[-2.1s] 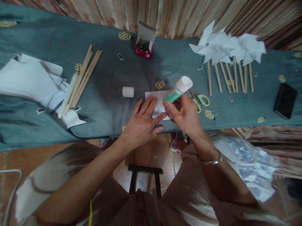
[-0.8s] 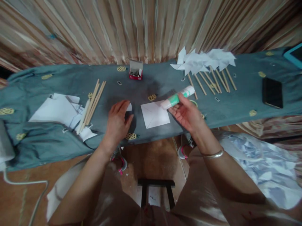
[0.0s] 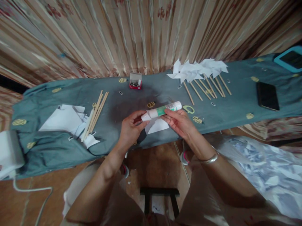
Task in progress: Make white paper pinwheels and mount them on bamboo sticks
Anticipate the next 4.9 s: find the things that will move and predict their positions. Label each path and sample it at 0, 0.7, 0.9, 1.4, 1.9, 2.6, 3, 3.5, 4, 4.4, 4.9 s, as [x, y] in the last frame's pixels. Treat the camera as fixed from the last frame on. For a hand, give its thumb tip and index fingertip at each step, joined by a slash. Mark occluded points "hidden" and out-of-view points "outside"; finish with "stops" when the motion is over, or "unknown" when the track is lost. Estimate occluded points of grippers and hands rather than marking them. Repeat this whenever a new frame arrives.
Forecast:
green and white glue stick: [163, 110] [163, 111] [161, 111] [132, 108] [131, 112] stops
white glue stick cap: [146, 117] [150, 117] [148, 116] [122, 115] [121, 118] stops
white pinwheel paper square: [156, 124] [156, 124] [156, 124] [156, 124] [155, 120] [163, 124] stops
left hand: [151, 121]/[147, 114] [153, 120]/[150, 113] [152, 120]/[150, 113] [130, 113]/[128, 108] [143, 128]/[147, 126] [158, 134]/[160, 134] [161, 134]/[163, 133] stops
right hand: [164, 110]/[165, 110] [163, 111]/[162, 112] [159, 112]/[159, 113] [166, 118]/[164, 116] [171, 127]/[167, 122] [174, 131]/[169, 127] [164, 133]/[163, 134] [164, 131]/[164, 132] [166, 132]/[166, 132] [166, 132]/[163, 129] [169, 133]/[159, 129]

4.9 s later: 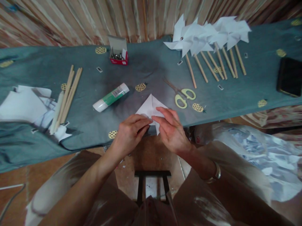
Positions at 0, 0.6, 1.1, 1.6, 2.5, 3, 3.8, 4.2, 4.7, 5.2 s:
white pinwheel paper square: [151, 112] [153, 115] [145, 114] [150, 119] [152, 121] [151, 121] [152, 120] [151, 121] stops
left hand: [148, 125]/[153, 122] [148, 126]/[151, 123] [148, 129]/[149, 124] [147, 130]/[148, 129] [150, 136]/[155, 132] [151, 135]/[155, 132] [150, 134]/[156, 130] stops
right hand: [161, 125]/[149, 119] [168, 118]/[160, 105] [163, 125]/[156, 115] [164, 129]/[157, 118] [156, 125]/[155, 126] [156, 124]/[155, 125] [158, 125]/[157, 128] [158, 125]/[156, 127] [158, 125]/[157, 127] [158, 124]/[154, 122]

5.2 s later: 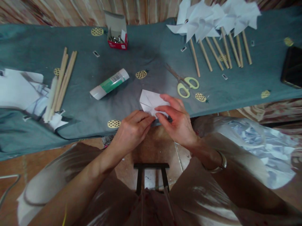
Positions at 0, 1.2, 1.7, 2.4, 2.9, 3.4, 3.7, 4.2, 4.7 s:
left hand: [152, 123]/[154, 119] [152, 123]/[157, 119] [152, 122]/[155, 119] [151, 122]/[155, 119] [152, 121]/[154, 119] [141, 110]/[143, 109] [151, 120]/[150, 111] [152, 120]/[152, 117] [149, 123]/[152, 120]
right hand: [159, 113]/[155, 112] [165, 116]/[157, 118] [165, 116]/[158, 118] [158, 119]/[148, 113] [161, 117]/[150, 112] [170, 109]/[160, 99] [167, 112]/[158, 104] [162, 119]/[155, 109] [161, 119]/[157, 119]

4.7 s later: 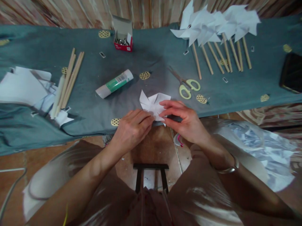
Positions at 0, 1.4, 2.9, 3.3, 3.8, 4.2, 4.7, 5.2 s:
left hand: [151, 123]/[154, 120] [152, 122]/[156, 118] [153, 121]/[156, 118] [151, 121]/[155, 117] [149, 116]/[151, 112] [153, 119]/[154, 117] [151, 120]/[152, 118] [153, 122]/[156, 118]
right hand: [163, 119]/[159, 118] [158, 113]/[156, 114] [158, 116]/[151, 111] [170, 108]/[159, 102] [170, 109]/[163, 107] [170, 109]/[163, 108] [167, 114]/[164, 110] [162, 111]/[157, 111]

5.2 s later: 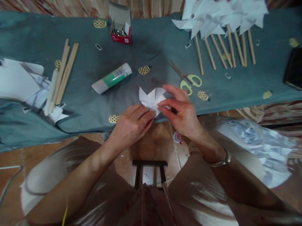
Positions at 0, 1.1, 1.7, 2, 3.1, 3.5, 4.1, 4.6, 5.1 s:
right hand: [161, 107]/[156, 108] [163, 110]/[160, 109] [162, 110]/[159, 109] [162, 110]/[159, 109] [161, 112]/[153, 104] [161, 111]/[152, 106] [159, 111]/[150, 108] [159, 110]/[150, 107] [165, 104]/[162, 89]

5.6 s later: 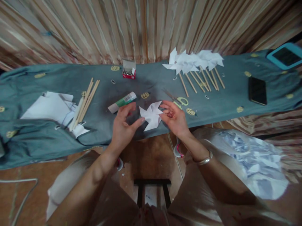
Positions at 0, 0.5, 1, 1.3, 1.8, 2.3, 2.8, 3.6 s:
white pinwheel paper square: [152, 116] [145, 110] [140, 109] [143, 110] [144, 110] [144, 110] [144, 111] [142, 108]
left hand: [145, 118]/[138, 106] [145, 111]/[143, 112] [141, 108]/[139, 110] [144, 110]/[143, 110] [147, 112]/[144, 111] [148, 113]/[145, 111] [148, 113]/[145, 112] [144, 110]/[141, 109]
right hand: [158, 115]/[160, 102] [151, 109]/[154, 98] [149, 118]/[146, 116] [150, 115]/[147, 115] [149, 113]/[148, 115] [151, 113]/[148, 115] [150, 112]/[149, 115] [154, 105]/[156, 101]

